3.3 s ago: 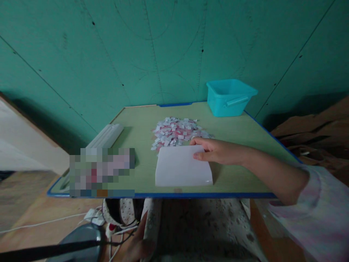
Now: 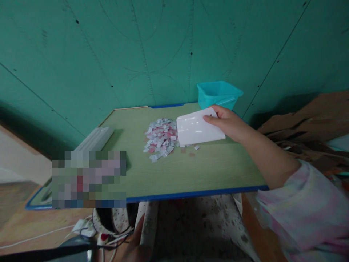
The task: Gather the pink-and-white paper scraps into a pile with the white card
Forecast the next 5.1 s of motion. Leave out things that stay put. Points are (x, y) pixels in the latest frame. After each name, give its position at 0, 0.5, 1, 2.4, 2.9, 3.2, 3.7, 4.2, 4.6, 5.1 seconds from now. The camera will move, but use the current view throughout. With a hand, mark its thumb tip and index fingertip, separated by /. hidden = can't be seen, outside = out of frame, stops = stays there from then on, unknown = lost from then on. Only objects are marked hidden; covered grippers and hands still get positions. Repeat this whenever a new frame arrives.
white card: (200, 127) (200, 134) (199, 135) (192, 137) (204, 135) (198, 143) (196, 143) (193, 151) (190, 161) (188, 164)
pink paper scrap: (183, 151) (183, 151) (183, 151) (183, 151) (183, 151) (183, 151) (183, 151) (185, 180) stops
pink paper scrap: (192, 155) (192, 155) (192, 155) (192, 155) (192, 155) (192, 155) (192, 155) (191, 176) (192, 179) (190, 181)
left hand: (147, 248)/(148, 215) (148, 248)/(146, 223) (147, 249)/(145, 228) unknown
right hand: (204, 117)/(204, 118) (203, 121)/(203, 119) (203, 125)/(203, 122) (202, 131)/(201, 124) (211, 127)/(210, 125) (208, 136)/(205, 133) (205, 138)/(202, 134) (202, 146)/(198, 141) (199, 153)/(194, 148) (197, 156)/(192, 151)

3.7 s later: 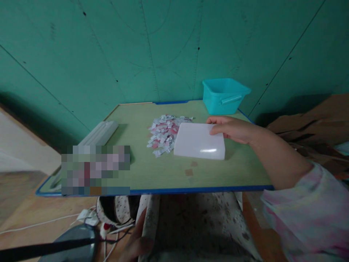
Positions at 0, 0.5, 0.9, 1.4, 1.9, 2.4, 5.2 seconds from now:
white card: (200, 140) (196, 148) (193, 157) (191, 160) (190, 164) (189, 166) (218, 108)
pink paper scrap: (189, 172) (188, 176) (189, 176) (188, 177) (186, 181) (187, 186) hidden
pink paper scrap: (194, 164) (194, 172) (194, 175) (193, 178) (191, 182) (192, 186) hidden
left hand: (146, 238)/(154, 203) (148, 239)/(155, 203) (150, 242)/(150, 211) (149, 242)/(144, 219) (148, 239)/(152, 208) (149, 239)/(153, 205) unknown
right hand: (209, 135)/(206, 131) (207, 143)/(202, 138) (202, 150)/(197, 145) (201, 152)/(196, 148) (199, 157)/(196, 152) (200, 159)/(196, 153) (232, 100)/(234, 99)

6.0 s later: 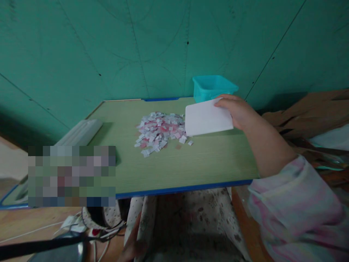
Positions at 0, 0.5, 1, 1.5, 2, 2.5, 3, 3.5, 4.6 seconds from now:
white card: (208, 117) (194, 125) (189, 126) (184, 125) (188, 126) (188, 127) (187, 133) (190, 126) (182, 134)
right hand: (213, 105)/(214, 104) (202, 113)/(201, 111) (198, 115)/(197, 113) (193, 115)/(191, 114) (196, 116)/(195, 115) (196, 117)/(196, 116) (194, 121)/(193, 118) (199, 116)/(198, 115) (191, 127)/(191, 124)

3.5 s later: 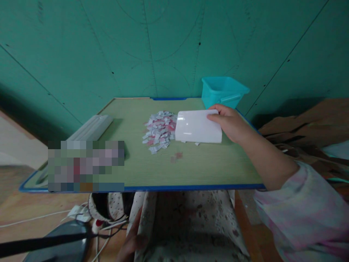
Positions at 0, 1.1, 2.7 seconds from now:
white card: (198, 127) (190, 134) (173, 159)
pink paper scrap: (179, 155) (179, 155) (175, 182)
right hand: (207, 117)/(207, 115) (200, 127)/(199, 124) (184, 149)/(184, 147)

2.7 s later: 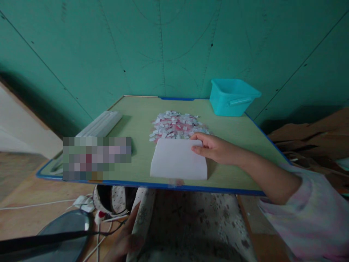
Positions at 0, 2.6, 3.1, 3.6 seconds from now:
white card: (179, 159) (195, 156) (203, 153) (207, 152)
right hand: (191, 150)/(190, 148) (199, 141)/(199, 138) (207, 135)/(205, 132) (210, 134)/(208, 132)

